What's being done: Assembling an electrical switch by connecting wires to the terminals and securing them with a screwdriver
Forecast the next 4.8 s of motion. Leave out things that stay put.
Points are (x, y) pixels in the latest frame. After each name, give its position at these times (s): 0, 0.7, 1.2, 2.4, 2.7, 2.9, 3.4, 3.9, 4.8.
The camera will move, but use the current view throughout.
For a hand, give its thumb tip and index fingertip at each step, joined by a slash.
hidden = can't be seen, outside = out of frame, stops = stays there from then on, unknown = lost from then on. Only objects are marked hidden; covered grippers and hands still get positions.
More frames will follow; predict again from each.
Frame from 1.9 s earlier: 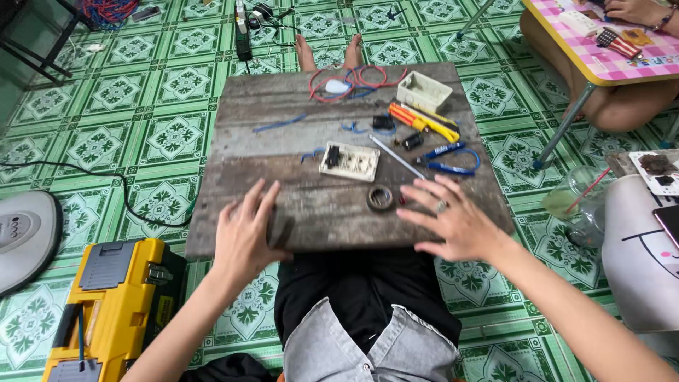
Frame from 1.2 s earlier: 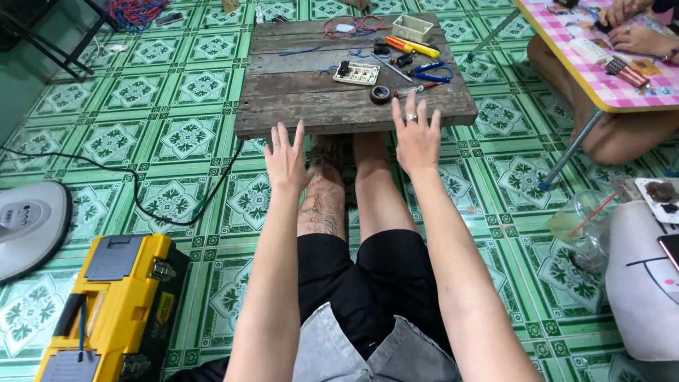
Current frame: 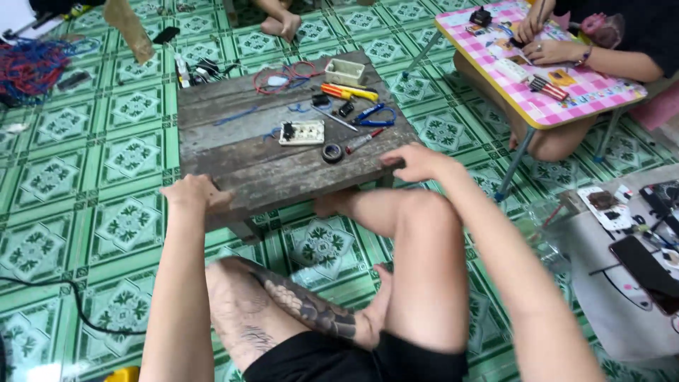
low wooden table: (297, 133) (294, 147) (290, 162) (321, 233) stops
white switch faceplate: (302, 133) (302, 133) (302, 133) (302, 133) (308, 187) (310, 175) (309, 169) (302, 167) (296, 154)
black switch module: (289, 131) (289, 131) (289, 131) (289, 131) (291, 182) (304, 160) (305, 161) (301, 160) (271, 148)
short bent blue wire: (271, 135) (271, 135) (271, 135) (271, 135) (271, 135) (271, 135) hidden hidden (267, 210)
left hand: (225, 194)/(208, 187) (196, 172)/(183, 187) (185, 177)/(168, 191) (231, 241)/(209, 208) (284, 196)/(286, 171) (291, 181)/(287, 160) (283, 170)/(289, 153) (299, 164)/(299, 148) (265, 147)/(269, 139)
right hand: (394, 173)/(379, 162) (408, 158)/(413, 134) (401, 176)/(402, 152) (419, 191)/(426, 175) (340, 162)/(339, 159) (323, 146)/(324, 143) (311, 166)/(307, 149) (306, 164)/(303, 155) (271, 193)/(270, 193)

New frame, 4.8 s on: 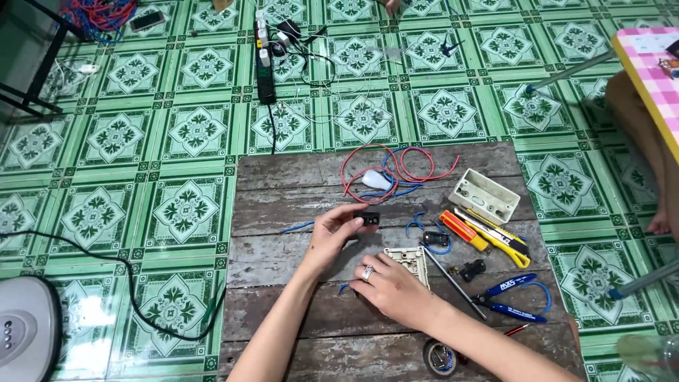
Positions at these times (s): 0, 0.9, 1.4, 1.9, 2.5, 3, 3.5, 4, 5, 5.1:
white switch faceplate: (406, 268) (406, 268) (406, 268) (406, 268) (413, 274) (411, 274) (416, 264) (418, 259) (408, 270) (407, 272)
black switch module: (367, 219) (394, 242) (403, 256) (413, 254) (413, 255) (406, 255) (413, 253) (414, 254) (408, 262) (407, 263)
short bent blue wire: (344, 288) (440, 243) (429, 244) (433, 241) (428, 243) (424, 244) (427, 238) (429, 234) (421, 243) (421, 244)
left hand: (362, 221)/(367, 207) (397, 258)/(397, 238) (404, 266)/(405, 240) (406, 259)/(406, 235) (407, 307)/(418, 245) (407, 261)/(413, 253) (409, 257)/(415, 251) (411, 258)/(414, 249) (407, 264)/(408, 257) (409, 265)/(406, 258)
right hand: (358, 285)/(356, 283) (445, 251)/(438, 241) (417, 268)/(423, 238) (422, 265)/(428, 234) (418, 262)/(422, 237) (421, 261)/(418, 244) (421, 259)/(419, 242) (422, 258)/(418, 241) (418, 264)/(414, 243) (417, 266)/(412, 244)

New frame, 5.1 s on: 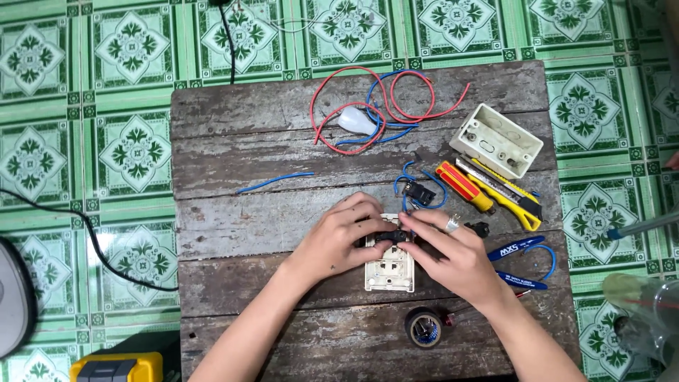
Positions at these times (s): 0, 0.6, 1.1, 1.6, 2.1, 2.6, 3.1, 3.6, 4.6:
white switch faceplate: (389, 255) (390, 254) (391, 253) (391, 254) (392, 254) (392, 254) (392, 254) (383, 268) (384, 236)
black switch module: (392, 237) (389, 237) (389, 238) (389, 237) (389, 238) (388, 238) (387, 238) (378, 254) (368, 219)
short bent blue wire: (408, 231) (407, 224) (415, 230) (424, 225) (427, 230) (424, 237) (427, 237) (428, 216) (429, 227)
left hand: (393, 240)/(390, 232) (392, 242)/(393, 232) (391, 242)/(397, 233) (390, 243)/(399, 230) (390, 243)/(402, 231) (390, 244)/(400, 231) (390, 243)/(400, 230) (384, 259)/(397, 249) (372, 226)/(378, 206)
right hand: (403, 239)/(398, 217) (409, 239)/(403, 223) (414, 236)/(410, 234) (414, 236)/(414, 232) (413, 235)/(419, 233) (408, 240)/(421, 208) (409, 234)/(414, 228) (429, 221)/(421, 208) (431, 236)/(437, 239)

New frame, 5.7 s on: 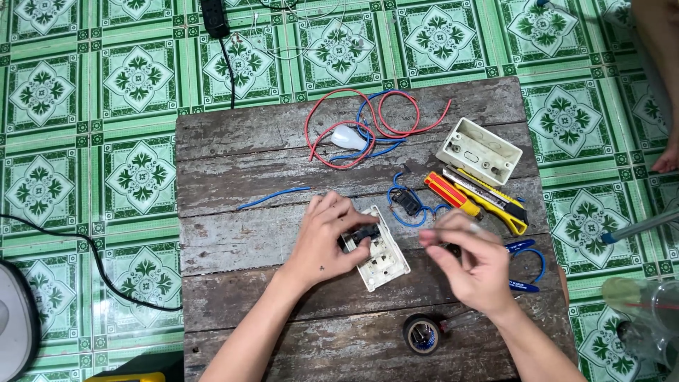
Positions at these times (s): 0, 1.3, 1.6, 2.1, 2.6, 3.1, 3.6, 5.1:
white switch faceplate: (376, 249) (379, 269) (380, 266) (380, 265) (379, 251) stops
black switch module: (364, 233) (368, 250) (371, 249) (371, 248) (367, 236) stops
thin metal screwdriver: hidden hidden (426, 235) (406, 264) (404, 252) (408, 252) (407, 251) (402, 248)
left hand: (368, 242)/(374, 224) (375, 258)/(382, 242) (374, 258)/(378, 240) (374, 254)/(379, 236) (371, 240)/(372, 223) (370, 239)/(373, 222) (372, 239)/(374, 221) (376, 238)/(374, 222)
right hand: (428, 244)/(418, 234) (391, 260)/(371, 250) (419, 249)/(412, 238) (403, 273)/(410, 274) (407, 261)/(407, 262) (405, 258)/(404, 243) (408, 256)/(402, 244) (403, 254)/(402, 240)

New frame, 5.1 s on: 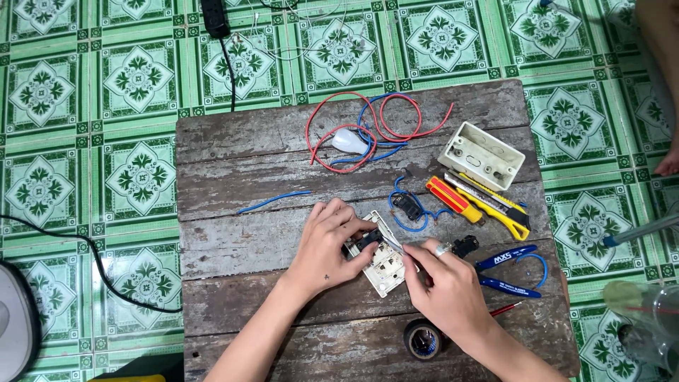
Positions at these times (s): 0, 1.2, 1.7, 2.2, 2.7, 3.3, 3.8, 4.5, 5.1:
white switch faceplate: (379, 255) (379, 255) (378, 256) (379, 255) (380, 255) (380, 257) (374, 284) (373, 284) (380, 264)
black switch module: (368, 240) (367, 240) (366, 240) (367, 240) (368, 239) (368, 241) (373, 266) (370, 265) (369, 246)
thin metal screwdriver: (404, 255) (400, 248) (400, 249) (400, 248) (401, 248) (410, 248) (441, 272) (406, 281) (415, 245)
left hand: (378, 243)/(376, 227) (377, 244)/(374, 227) (377, 243)/(374, 227) (378, 243)/(376, 226) (378, 243)/(376, 226) (377, 244)/(377, 228) (377, 271)/(385, 258) (377, 273)/(386, 258) (377, 252)/(377, 233)
right hand: (405, 259)/(404, 245) (409, 257)/(404, 243) (407, 255)/(402, 243) (408, 256)/(404, 244) (407, 255)/(403, 244) (426, 256)/(413, 242) (449, 275)/(465, 269) (388, 281)/(385, 274) (418, 255)/(419, 245)

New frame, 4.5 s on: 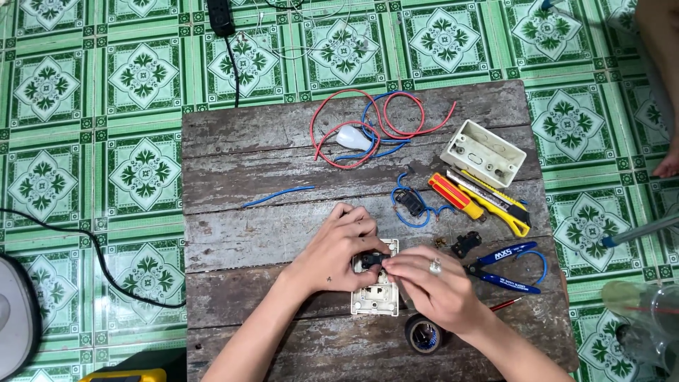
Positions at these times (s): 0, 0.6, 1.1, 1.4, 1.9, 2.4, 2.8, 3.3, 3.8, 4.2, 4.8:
white switch faceplate: (376, 278) (382, 259) (387, 251) (386, 240) (393, 228) (393, 225) (395, 248) (395, 254) (397, 255) stops
black switch module: (372, 260) (371, 241) (371, 235) (368, 225) (377, 209) (375, 208) (384, 228) (385, 235) (385, 236) (382, 237) (384, 242)
thin metal screwdriver: (408, 275) (417, 240) (465, 214) (486, 205) (441, 214) (437, 222) (456, 238) (422, 267) (409, 260) (405, 263) (427, 242)
left hand: (380, 267)/(388, 253) (379, 247)/(380, 228) (380, 238)/(373, 222) (377, 230)/(370, 215) (388, 214)/(387, 198) (385, 212)/(383, 198) (392, 236)/(394, 222) (395, 242)/(400, 224) (395, 243)/(400, 222) (394, 242)/(397, 222) (395, 247)/(399, 240)
right hand: (390, 275)/(388, 267) (420, 249)/(421, 240) (463, 234)/(457, 218) (483, 210)/(484, 203) (442, 221)/(447, 217) (439, 230)/(439, 213) (439, 237)/(441, 230) (414, 239)/(413, 234) (407, 237)/(404, 228) (405, 238)/(399, 233) (417, 250)/(424, 227)

